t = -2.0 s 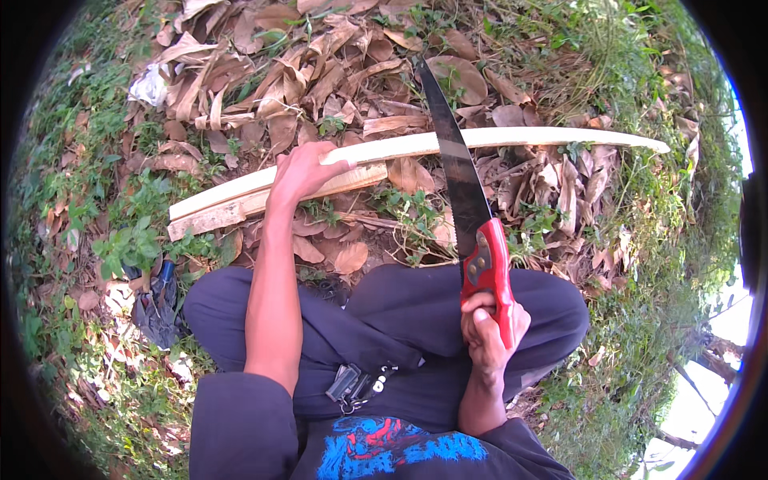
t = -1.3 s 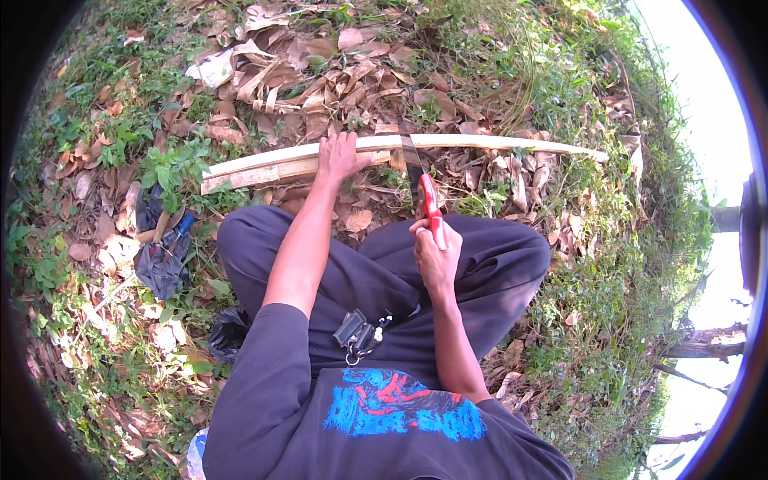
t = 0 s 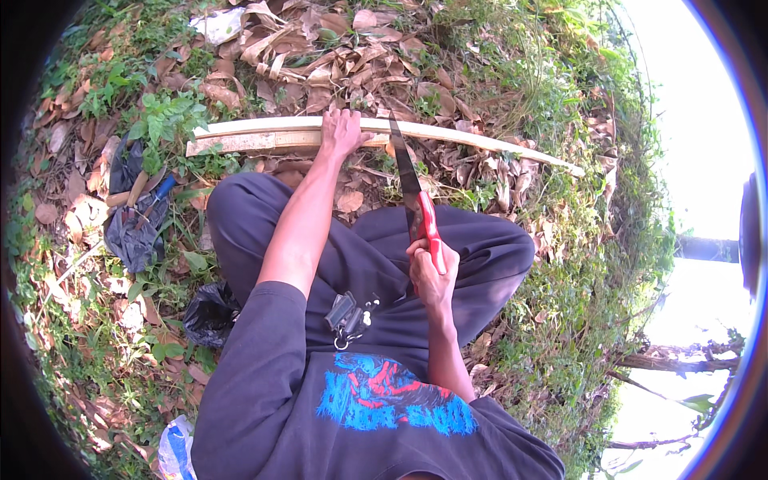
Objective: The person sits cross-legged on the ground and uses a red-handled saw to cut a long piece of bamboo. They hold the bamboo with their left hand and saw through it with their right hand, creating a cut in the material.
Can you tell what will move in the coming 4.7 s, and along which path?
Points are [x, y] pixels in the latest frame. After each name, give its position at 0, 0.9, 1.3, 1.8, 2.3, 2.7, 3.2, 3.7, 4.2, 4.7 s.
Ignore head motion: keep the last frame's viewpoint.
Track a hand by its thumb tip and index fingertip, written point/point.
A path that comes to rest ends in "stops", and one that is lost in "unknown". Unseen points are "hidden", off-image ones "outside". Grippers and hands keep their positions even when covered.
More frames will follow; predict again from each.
red-handled saw: [413, 192] [408, 190] [400, 194] [405, 175] [405, 178] [404, 182] [399, 170] [400, 173] stops
right hand: [417, 250]/[410, 253] [412, 243]/[404, 248] [400, 251]/[392, 255] [403, 226]/[396, 230] [403, 229]/[396, 233] [399, 232]/[392, 236] [397, 220]/[389, 225] [397, 228]/[392, 232] stops

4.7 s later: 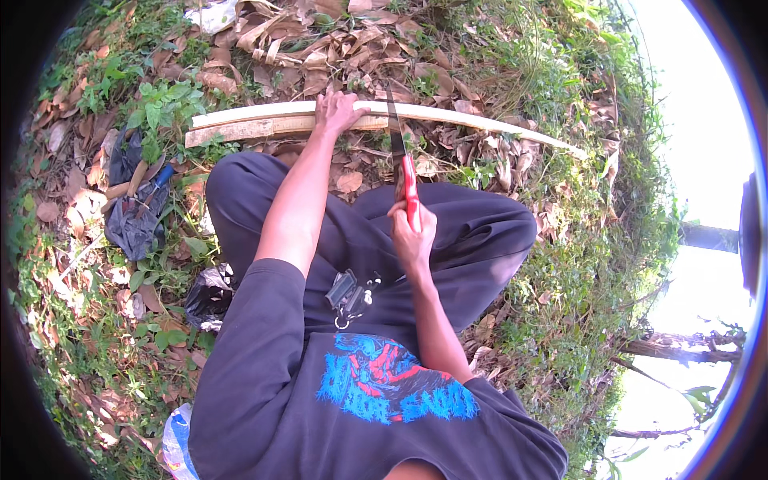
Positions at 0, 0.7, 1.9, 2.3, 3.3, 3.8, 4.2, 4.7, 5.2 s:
red-handled saw: [402, 155] [406, 170] [400, 155] [400, 162] [400, 143] [400, 132] [397, 143] [403, 158] [405, 174]
right hand: [402, 209]/[394, 214] [403, 224]/[395, 228] [398, 210]/[390, 215] [398, 214]/[391, 220] [398, 198]/[391, 203] [400, 187]/[392, 193] [397, 194]/[391, 200] [402, 211]/[398, 215] [405, 229]/[397, 235]

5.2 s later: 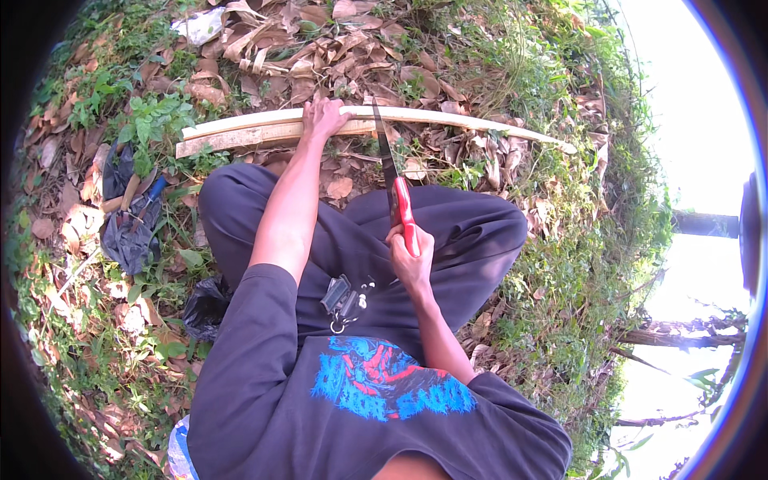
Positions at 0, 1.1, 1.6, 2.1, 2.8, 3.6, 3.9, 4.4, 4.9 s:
red-handled saw: [392, 178] [384, 131] [382, 135] [384, 137] [390, 156] [391, 154] [389, 140] [390, 139] [394, 168]
right hand: [395, 232]/[388, 238] [381, 176]/[376, 181] [375, 179]/[380, 179] [382, 190]/[392, 196] [390, 204]/[388, 209] [404, 197]/[396, 215] [401, 179]/[393, 198] [404, 178]/[392, 197] [412, 215]/[399, 231]

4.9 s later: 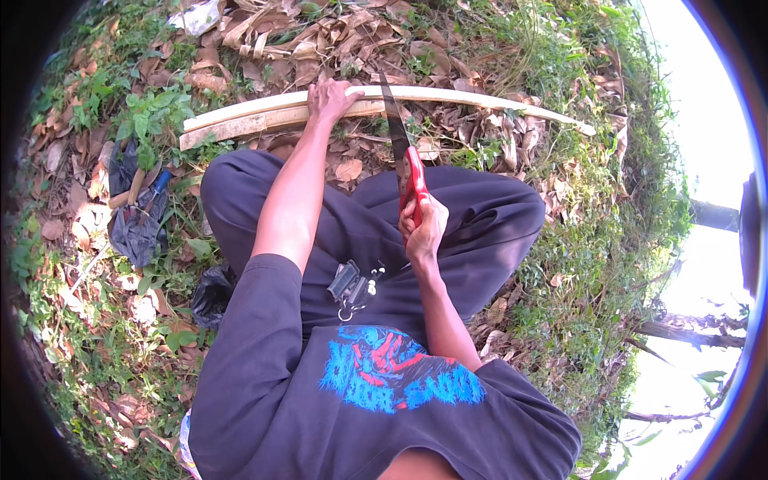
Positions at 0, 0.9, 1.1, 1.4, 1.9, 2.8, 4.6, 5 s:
red-handled saw: [403, 149] [396, 115] [402, 154] [398, 114] [399, 115] [402, 117] [400, 145] [400, 149]
right hand: [424, 197]/[410, 214] [408, 158]/[396, 177] [417, 201]/[405, 218] [407, 158]/[397, 175] [411, 160]/[399, 177] [415, 158]/[402, 177] [417, 187]/[403, 208] [416, 189]/[402, 209]

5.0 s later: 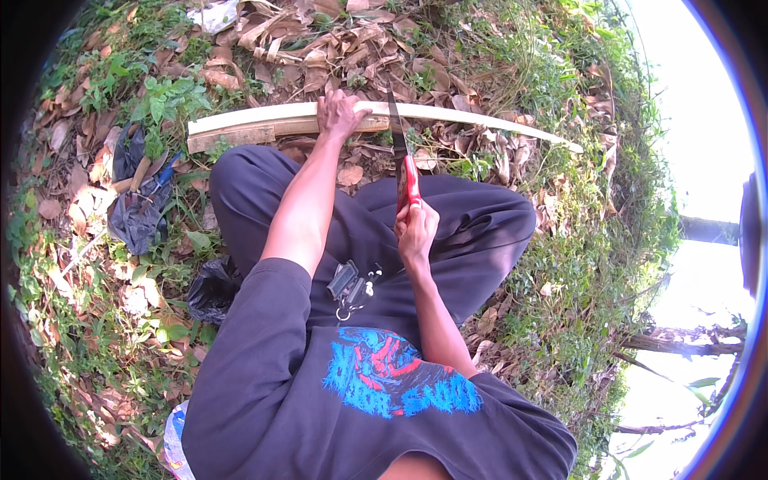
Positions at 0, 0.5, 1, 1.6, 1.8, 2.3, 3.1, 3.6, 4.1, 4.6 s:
red-handled saw: [402, 156] [400, 158] [400, 156] [406, 135] [403, 128] [400, 131] [404, 147] [408, 152] [409, 147] [416, 147]
right hand: [415, 194]/[402, 213] [414, 203]/[403, 221] [414, 196]/[403, 215] [426, 170]/[416, 187] [420, 162]/[407, 181] [412, 169]/[402, 186] [419, 186]/[408, 204] [408, 202]/[411, 212] [414, 191]/[409, 193] [435, 183]/[423, 194]

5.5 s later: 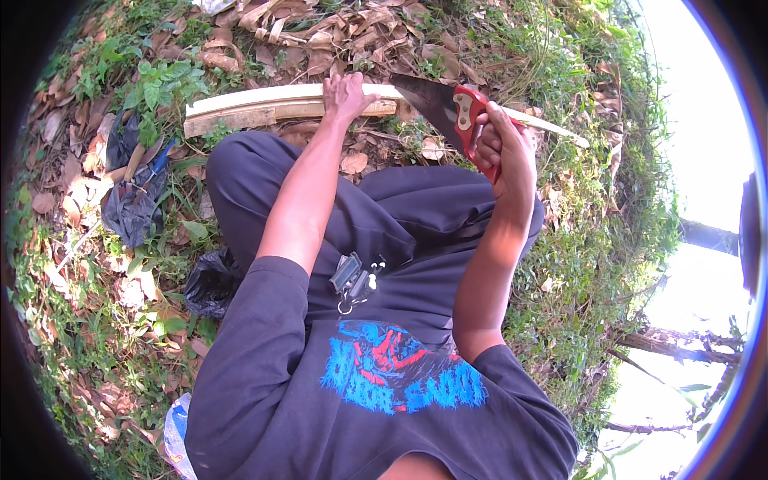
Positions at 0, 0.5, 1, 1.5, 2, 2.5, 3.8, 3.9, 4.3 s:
red-handled saw: [449, 110] [440, 108] [437, 119] [422, 149] [416, 128] [418, 111] [431, 115] [428, 115] [416, 126]
right hand: [495, 106]/[482, 118] [467, 94]/[463, 114] [454, 128]/[451, 142] [427, 194]/[426, 207] [420, 168]/[417, 180] [417, 147]/[415, 163] [419, 152]/[420, 164] [416, 155]/[416, 167] [405, 173]/[404, 182]

